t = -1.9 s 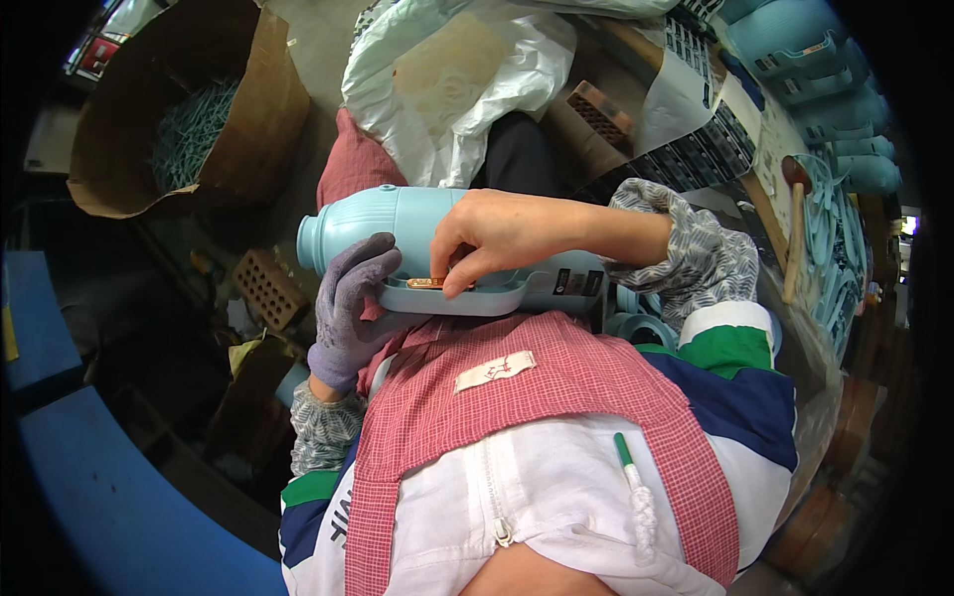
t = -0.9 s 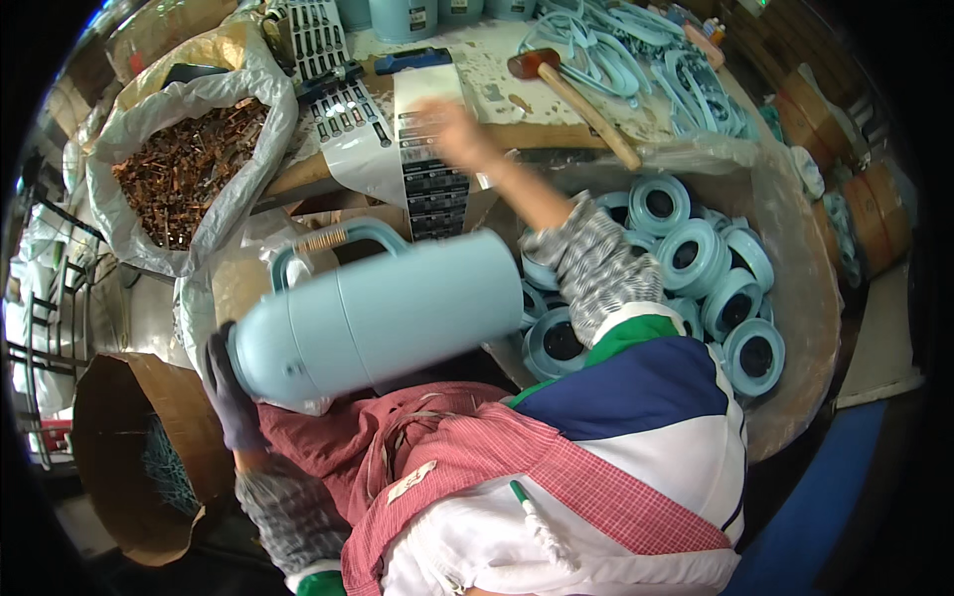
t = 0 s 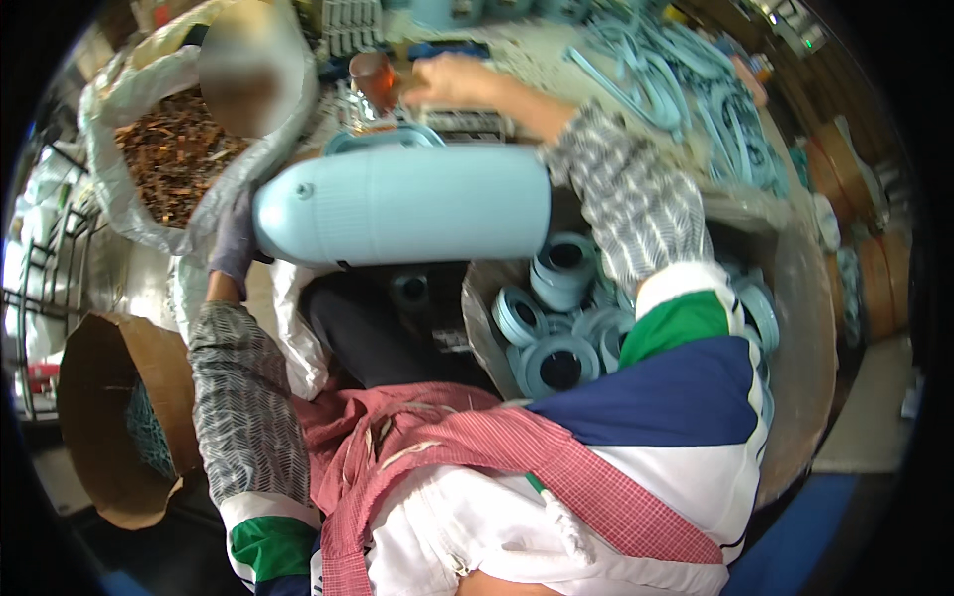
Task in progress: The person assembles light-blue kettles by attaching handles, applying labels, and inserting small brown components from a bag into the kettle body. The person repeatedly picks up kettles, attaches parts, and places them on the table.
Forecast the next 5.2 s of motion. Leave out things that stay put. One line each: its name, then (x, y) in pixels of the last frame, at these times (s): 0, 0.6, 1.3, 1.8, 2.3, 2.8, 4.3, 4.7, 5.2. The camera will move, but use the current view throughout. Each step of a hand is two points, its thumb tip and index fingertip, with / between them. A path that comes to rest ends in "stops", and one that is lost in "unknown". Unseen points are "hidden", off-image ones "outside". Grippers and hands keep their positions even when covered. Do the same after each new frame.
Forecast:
light-blue kettle body: (400, 206) (294, 313) (262, 427) (263, 408) (245, 444) (278, 406) (333, 468) (300, 505) (253, 494)
small copper-brown handle insert: (249, 262) (215, 274) hidden hidden (182, 422) hidden hidden hidden (213, 426)
red-headed mallet with wooden handle: (410, 83) (517, 78) stops
round light-blue kettle base: (563, 261) (562, 264) (357, 461) (232, 350) (304, 346) hidden hidden hidden hidden
light-blue U-shaped carry handle: hidden hidden hidden hidden hidden hidden (203, 358) (208, 390) outside
left hand: (261, 202)/(256, 192) (177, 386)/(199, 367) (241, 515)/(251, 500) (243, 488)/(253, 471) (197, 484)/(192, 464) (207, 479)/(189, 452) (248, 465)/(258, 466) (268, 473)/(279, 462) (213, 513)/(197, 490)
right hand: (404, 101)/(425, 85) (550, 271)/(538, 249) (379, 465)/(352, 458) (267, 371)/(245, 344) (282, 330)/(280, 325) (554, 88)/(555, 71) (282, 402)/(278, 405) (292, 400)/(286, 403) (215, 430)/(191, 410)

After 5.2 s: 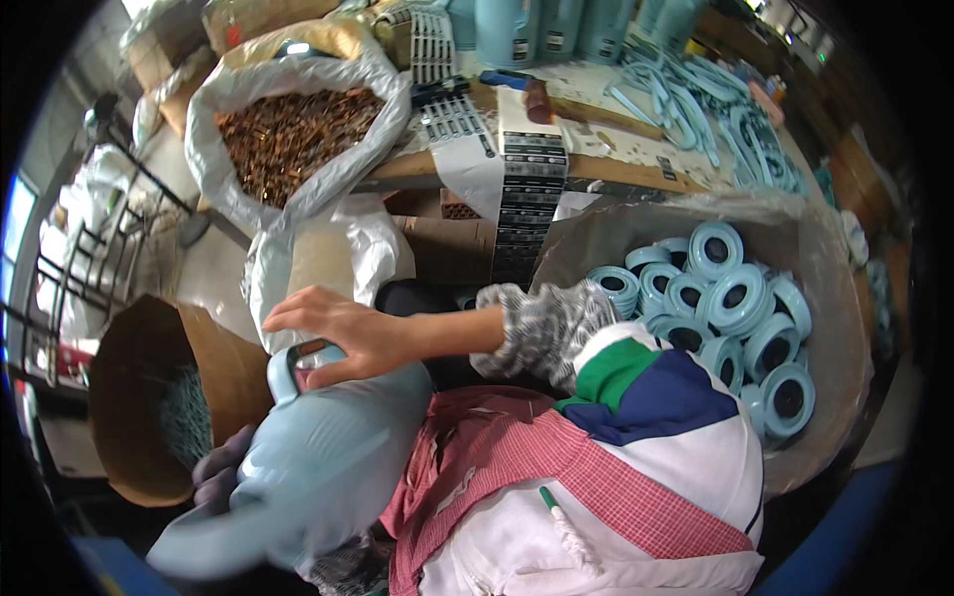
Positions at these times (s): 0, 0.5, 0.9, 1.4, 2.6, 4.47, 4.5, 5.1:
light-blue kettle body: (328, 444) (545, 21) (576, 26) (570, 40) stops
small copper-brown handle insert: (310, 358) (618, 16) hidden hidden hidden hidden hidden hidden
light-blue kettle body: hidden hidden hidden (400, 562) (254, 466) (283, 460) (279, 465) (262, 471)
black square label: hidden hidden hidden hidden (385, 313) hidden hidden (346, 420)
left hand: (281, 450)/(269, 423) (278, 422)/(276, 404) (291, 410)/(289, 396) (380, 568)/(374, 567) (358, 506)/(350, 510) (167, 471)/(167, 437) (166, 498)/(168, 464) (194, 501)/(196, 507)
right hand: (309, 364)/(286, 341) (591, 12)/(600, 22) (600, 38)/(627, 31) (550, 126)/(553, 126) (392, 310)/(371, 300) (387, 461)/(350, 440) (381, 453)/(350, 439) (351, 287)/(347, 274)

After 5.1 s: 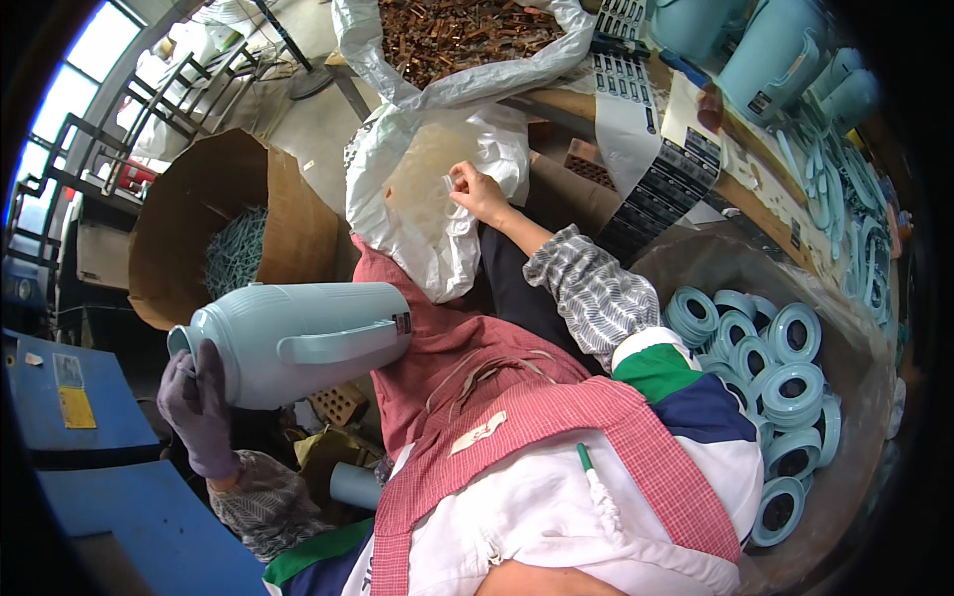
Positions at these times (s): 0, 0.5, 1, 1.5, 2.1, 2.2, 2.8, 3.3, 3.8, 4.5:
light-blue kettle body: (291, 343) (122, 250) (443, 222) (484, 218) (491, 271) (504, 272) (448, 232) (427, 284) (425, 297) (427, 296)
translucent white gasket ring: (452, 183) (441, 205) (514, 147) (486, 183) hidden hidden hidden hidden hidden hidden
narrow black label: hidden hidden hidden hidden hidden hidden (647, 115) (661, 130) (389, 284) (400, 262)
left hand: (205, 350)/(205, 357) (96, 281)/(71, 287) (485, 217)/(411, 135) (516, 242)/(472, 131) (498, 285)/(519, 218) (497, 288)/(530, 234) (325, 195)/(311, 161) (350, 207)/(341, 188) (360, 246)/(356, 218) (396, 264)/(365, 218)
right hand: (453, 194)/(454, 180) (445, 213)/(444, 212) (516, 137)/(503, 152) (512, 203)/(496, 197) (514, 266)/(516, 260) (528, 287)/(524, 280) (644, 113)/(640, 100) (646, 129)/(648, 126) (403, 272)/(407, 268) (418, 253)/(430, 232)

